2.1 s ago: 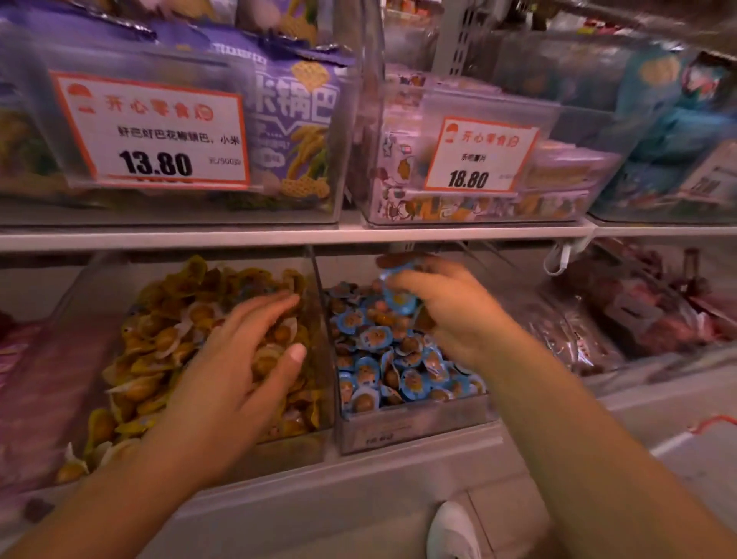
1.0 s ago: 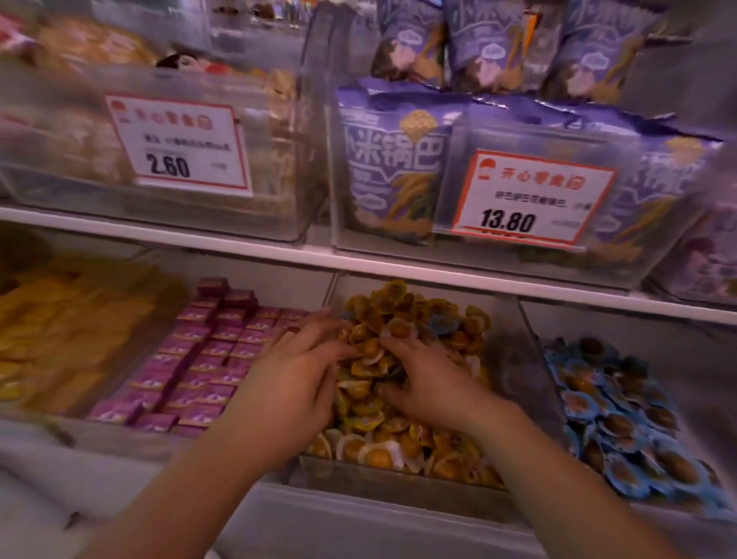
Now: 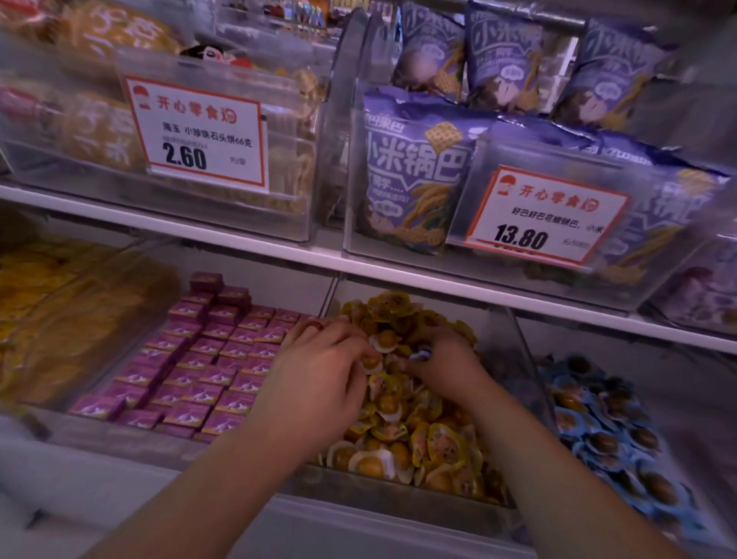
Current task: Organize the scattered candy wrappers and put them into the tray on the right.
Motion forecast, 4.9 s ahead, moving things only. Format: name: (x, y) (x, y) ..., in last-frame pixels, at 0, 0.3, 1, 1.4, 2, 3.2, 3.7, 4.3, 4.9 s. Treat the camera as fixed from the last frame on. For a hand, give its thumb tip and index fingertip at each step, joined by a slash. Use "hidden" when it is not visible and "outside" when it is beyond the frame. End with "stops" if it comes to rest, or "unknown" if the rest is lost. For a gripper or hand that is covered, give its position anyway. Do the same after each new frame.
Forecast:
blue-wrapped candy: (421, 352) (447, 360) hidden hidden hidden hidden hidden hidden hidden
blue-wrapped candy: hidden hidden hidden hidden hidden hidden (418, 351) (395, 361) (397, 359)
left hand: (357, 367)/(372, 361) (426, 383)/(440, 344) (508, 499)/(488, 416) (417, 374)/(416, 332) (408, 451)/(414, 427) (413, 434)/(431, 385) (410, 343)/(429, 342) (400, 364)/(413, 348) (402, 355)/(400, 347)
right hand: (394, 364)/(406, 348) (439, 354)/(427, 345) (603, 389)/(588, 381) (543, 395)/(523, 367) (538, 395)/(519, 367) (406, 450)/(414, 411) (434, 399)/(434, 364) (450, 388)/(438, 327) (413, 410)/(400, 391)

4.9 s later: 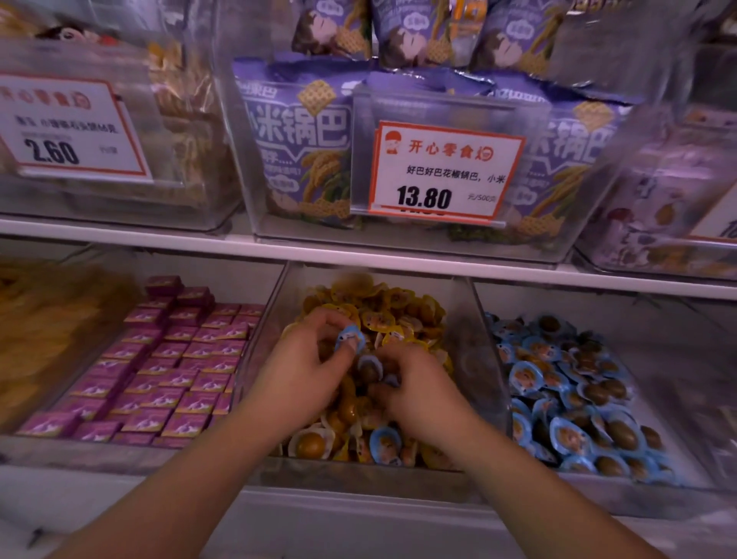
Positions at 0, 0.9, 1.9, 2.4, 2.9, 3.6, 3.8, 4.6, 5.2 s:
blue-wrapped candy: (386, 445) (392, 440) (304, 325) (269, 336) (264, 337) (269, 342) (275, 341) (263, 342) (336, 352)
left hand: (354, 336)/(352, 327) (409, 461)/(407, 426) (325, 325)/(311, 313) (281, 341)/(277, 317) (279, 339)/(274, 315) (285, 342)/(278, 319) (289, 341)/(282, 320) (281, 342)/(278, 320) (352, 347)/(346, 333)
right hand: (375, 388)/(358, 371) (609, 337)/(594, 341) (438, 345)/(403, 331) (321, 447)/(309, 424) (301, 414)/(276, 422) (306, 445)/(291, 441) (302, 443)/(275, 421) (284, 444)/(278, 459) (384, 353)/(362, 349)

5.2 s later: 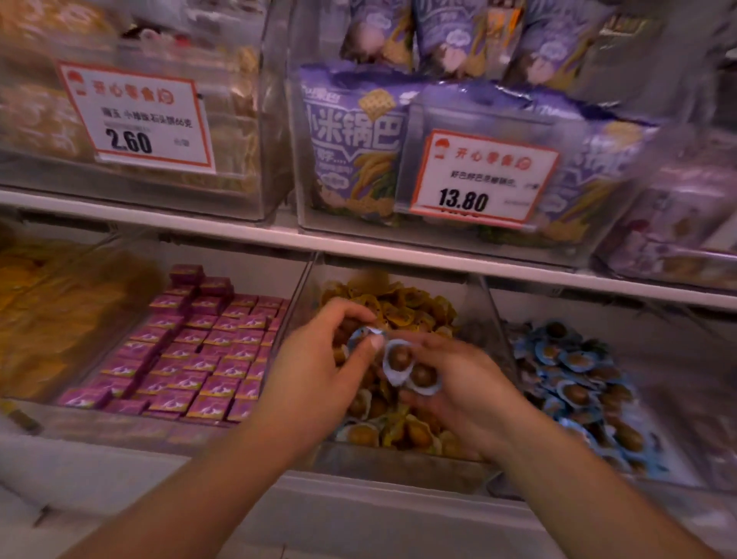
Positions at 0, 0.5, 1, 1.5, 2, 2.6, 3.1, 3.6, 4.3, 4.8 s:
pair of blue-wrapped candies: (411, 368) (490, 356) hidden hidden hidden hidden hidden hidden hidden hidden
blue-wrapped candy: hidden hidden hidden hidden hidden hidden hidden hidden (390, 393) (428, 341)
left hand: (379, 337)/(374, 324) (511, 375)/(501, 306) (450, 341)/(460, 340) (310, 364)/(327, 333) (297, 363)/(324, 338) (292, 365)/(326, 343) (358, 385)/(381, 380) (404, 445)/(392, 409) (396, 394)/(384, 383) (451, 357)/(467, 296)
right hand: (405, 346)/(384, 341) (483, 319)/(469, 309) (629, 323)/(614, 319) (358, 425)/(348, 447) (363, 400)/(334, 390) (326, 421)/(330, 446) (364, 378)/(379, 401) (399, 356)/(405, 361) (427, 331)/(426, 353) (441, 328)/(427, 325)

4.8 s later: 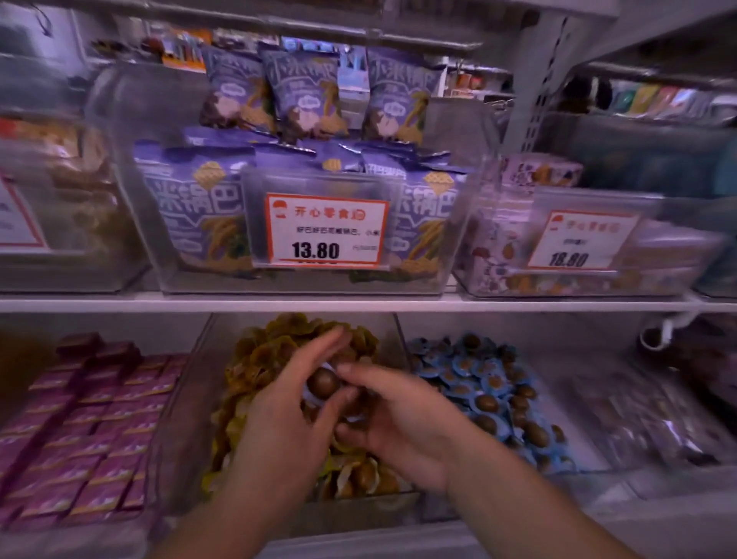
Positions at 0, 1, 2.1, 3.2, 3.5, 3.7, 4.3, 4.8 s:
blue-wrapped candy: hidden hidden (260, 402) (229, 403) (233, 399) (233, 392) (234, 398) (234, 405)
left hand: (351, 395)/(351, 334) (348, 498)/(341, 431) (266, 403)/(291, 372) (237, 402)/(252, 374) (239, 401)/(255, 372) (236, 393)/(251, 361) (240, 396)/(255, 367) (241, 399)/(257, 370)
right hand: (332, 369)/(317, 368) (449, 328)/(431, 331) (334, 422)/(315, 422) (300, 485)/(307, 429) (303, 461)/(302, 447) (299, 401)/(293, 404) (288, 481)/(286, 429) (275, 493)/(286, 453)

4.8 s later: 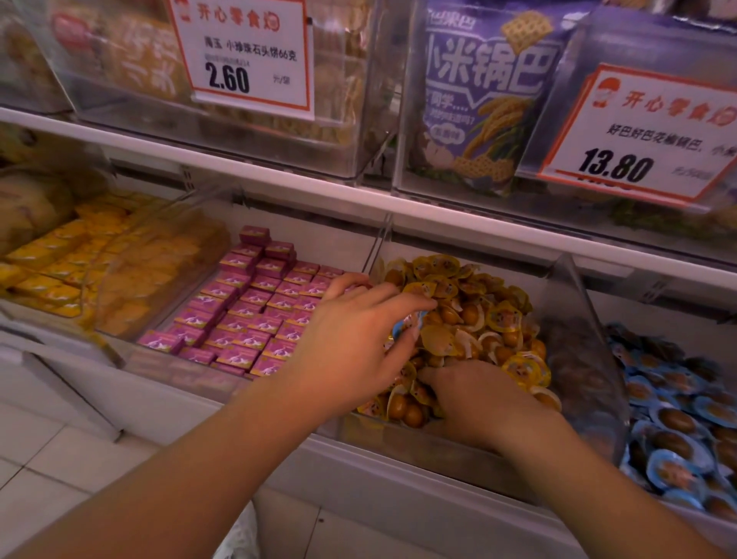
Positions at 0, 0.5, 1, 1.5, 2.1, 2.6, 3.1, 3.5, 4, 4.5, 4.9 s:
blue-wrapped candy: (404, 327) (409, 319) (469, 314) (568, 328) hidden hidden hidden hidden hidden hidden hidden
blue-wrapped candy: hidden (444, 325) (512, 337) (596, 334) hidden hidden hidden hidden hidden hidden hidden
left hand: (414, 324)/(430, 300) (416, 318)/(431, 292) (481, 318)/(487, 291) (594, 364)/(591, 289) (517, 339)/(531, 321) (368, 328)/(383, 286) (366, 334)/(381, 282) (369, 333)/(383, 282) stops
right hand: (409, 421)/(419, 387) (431, 345)/(433, 320) (501, 330)/(487, 309) (550, 320)/(540, 304) outside/(724, 335) (376, 360)/(372, 314) (474, 397)/(459, 375) (368, 380)/(361, 347) (413, 386)/(399, 365) (383, 398)/(375, 360) (396, 351)/(401, 337)

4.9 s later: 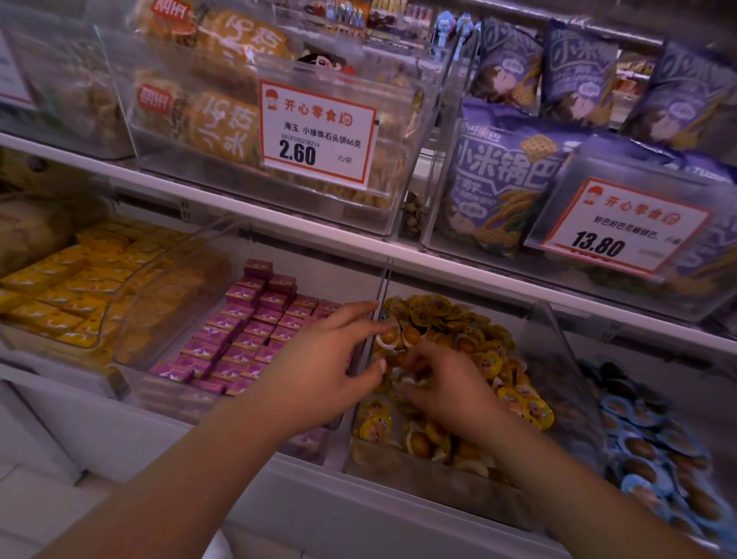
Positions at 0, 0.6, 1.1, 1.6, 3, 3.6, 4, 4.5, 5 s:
blue-wrapped candy: (405, 377) (406, 342) (357, 303) (336, 312) (352, 314) (430, 345) (488, 367) hidden hidden
blue-wrapped candy: hidden hidden hidden (385, 361) (415, 361) (472, 380) (532, 399) hidden hidden
left hand: (386, 363)/(397, 322) (408, 354)/(416, 333) (348, 302)/(357, 289) (345, 297)/(353, 301) (347, 300)/(360, 299) (366, 299)/(378, 292) (504, 373)/(506, 343) (527, 382)/(536, 362) (484, 416)/(464, 400)
right hand: (399, 384)/(405, 372) (438, 380)/(421, 354) (385, 373)/(381, 333) (391, 350)/(386, 336) (396, 381)/(408, 364) (439, 328)/(429, 321) (522, 351)/(483, 357) (645, 354)/(640, 355) (580, 388)/(563, 380)

